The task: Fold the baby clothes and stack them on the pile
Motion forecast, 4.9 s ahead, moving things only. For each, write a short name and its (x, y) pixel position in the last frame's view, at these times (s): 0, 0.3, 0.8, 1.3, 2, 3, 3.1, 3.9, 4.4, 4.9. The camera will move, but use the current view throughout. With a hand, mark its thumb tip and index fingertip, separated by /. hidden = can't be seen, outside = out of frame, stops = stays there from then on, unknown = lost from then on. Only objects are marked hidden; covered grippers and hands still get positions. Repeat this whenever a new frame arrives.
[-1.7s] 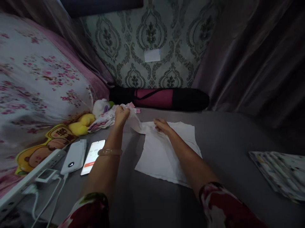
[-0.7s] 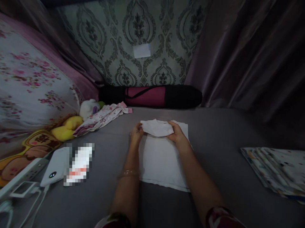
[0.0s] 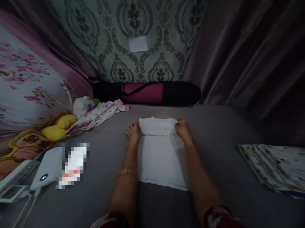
left hand: (138, 129)/(139, 123) (150, 127)/(150, 122) (153, 129)/(148, 124) (151, 129)/(145, 125) (131, 122)/(131, 119) (130, 123)/(131, 121) (131, 123)/(133, 120) (142, 126)/(144, 123) (143, 127)/(144, 124) (145, 128)/(145, 125)
right hand: (175, 125)/(174, 120) (159, 126)/(160, 119) (155, 130)/(155, 124) (165, 131)/(169, 124) (145, 125)/(148, 119) (134, 127)/(137, 121) (134, 127)/(137, 121) (148, 126)/(150, 121) (152, 124)/(154, 118) (161, 125)/(165, 119)

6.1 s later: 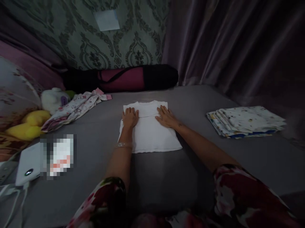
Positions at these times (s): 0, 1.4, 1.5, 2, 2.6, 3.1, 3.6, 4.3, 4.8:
white baby shirt: (149, 127) (147, 128) (148, 127) (146, 126) (147, 127) (148, 128) (150, 138) (150, 124) (149, 120)
left hand: (137, 111)/(135, 109) (117, 154)/(127, 149) (118, 153)/(126, 149) (140, 154)/(138, 145) (120, 151)/(129, 144) (115, 153)/(125, 144) (117, 165)/(123, 160) (122, 119)/(124, 121) (125, 113)/(125, 113)
right hand: (156, 116)/(158, 108) (176, 144)/(170, 144) (174, 142)/(171, 144) (173, 139)/(171, 142) (175, 143)/(169, 141) (185, 142)/(174, 140) (192, 154)/(181, 153) (173, 114)/(172, 117) (170, 109)/(170, 110)

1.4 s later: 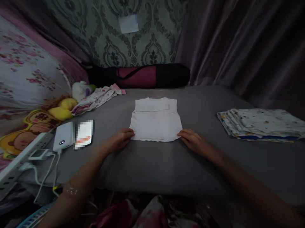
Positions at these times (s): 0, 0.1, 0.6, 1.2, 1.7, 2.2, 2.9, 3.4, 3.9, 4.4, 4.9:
white baby shirt: (156, 120) (156, 119) (155, 118) (156, 120) (157, 120) (158, 128) (159, 118) (158, 115) stops
left hand: (128, 139)/(136, 137) (129, 138)/(135, 137) (147, 141)/(146, 134) (130, 137)/(138, 133) (127, 137)/(135, 132) (127, 146)/(132, 144) (134, 111)/(135, 113) (137, 106)/(137, 106) (137, 108)/(136, 109) (136, 107)/(135, 109) (156, 112)/(155, 107)
right hand: (182, 138)/(176, 137) (180, 136)/(177, 137) (179, 133)/(177, 135) (181, 137)/(175, 135) (191, 136)/(181, 133) (197, 147)/(186, 145) (182, 111)/(181, 113) (179, 106)/(179, 107) (178, 107)/(180, 109) (180, 108)/(180, 110) (162, 111)/(161, 106)

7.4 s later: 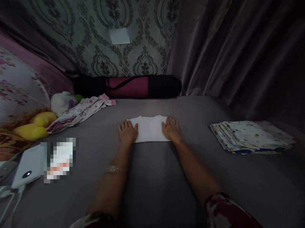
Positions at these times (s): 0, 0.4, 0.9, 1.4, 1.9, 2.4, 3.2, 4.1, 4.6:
left hand: (137, 125)/(129, 121) (136, 124)/(129, 121) (141, 125)/(137, 121) (128, 126)/(130, 122) (119, 122)/(122, 118) (118, 122)/(121, 118) (138, 124)/(140, 119) (149, 125)/(145, 119) (147, 125)/(142, 119)
right hand: (163, 122)/(168, 117) (163, 123)/(168, 118) (155, 124)/(159, 118) (136, 123)/(138, 117) (133, 124)/(135, 118) (120, 133)/(123, 124) (143, 131)/(144, 123) (152, 126)/(153, 119) (155, 124)/(157, 118)

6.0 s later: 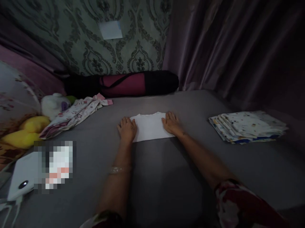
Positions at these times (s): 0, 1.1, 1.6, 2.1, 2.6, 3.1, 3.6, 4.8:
left hand: (133, 120)/(130, 118) (126, 120)/(125, 116) unknown
right hand: (163, 118)/(166, 113) (145, 123)/(147, 116) (139, 124)/(140, 117) (132, 126)/(134, 118) (125, 127)/(126, 120) (125, 124)/(126, 118) (138, 118)/(140, 113) (165, 116)/(162, 114)

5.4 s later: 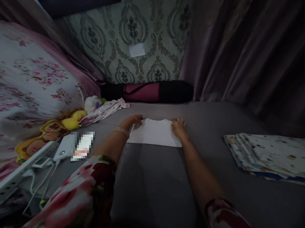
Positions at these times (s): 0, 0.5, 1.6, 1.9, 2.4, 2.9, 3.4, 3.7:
left hand: (140, 125)/(143, 121) (138, 121)/(138, 120) (135, 129)/(141, 128) (136, 136)/(141, 136) (153, 134)/(151, 128) (149, 133)/(149, 127) (144, 131)/(145, 126) (142, 130)/(144, 126)
right hand: (174, 125)/(172, 122) (174, 122)/(173, 122) (182, 133)/(178, 133) (178, 139)/(179, 137) (167, 124)/(172, 119) (166, 126)/(172, 122) (155, 128)/(159, 123) (156, 129)/(159, 123)

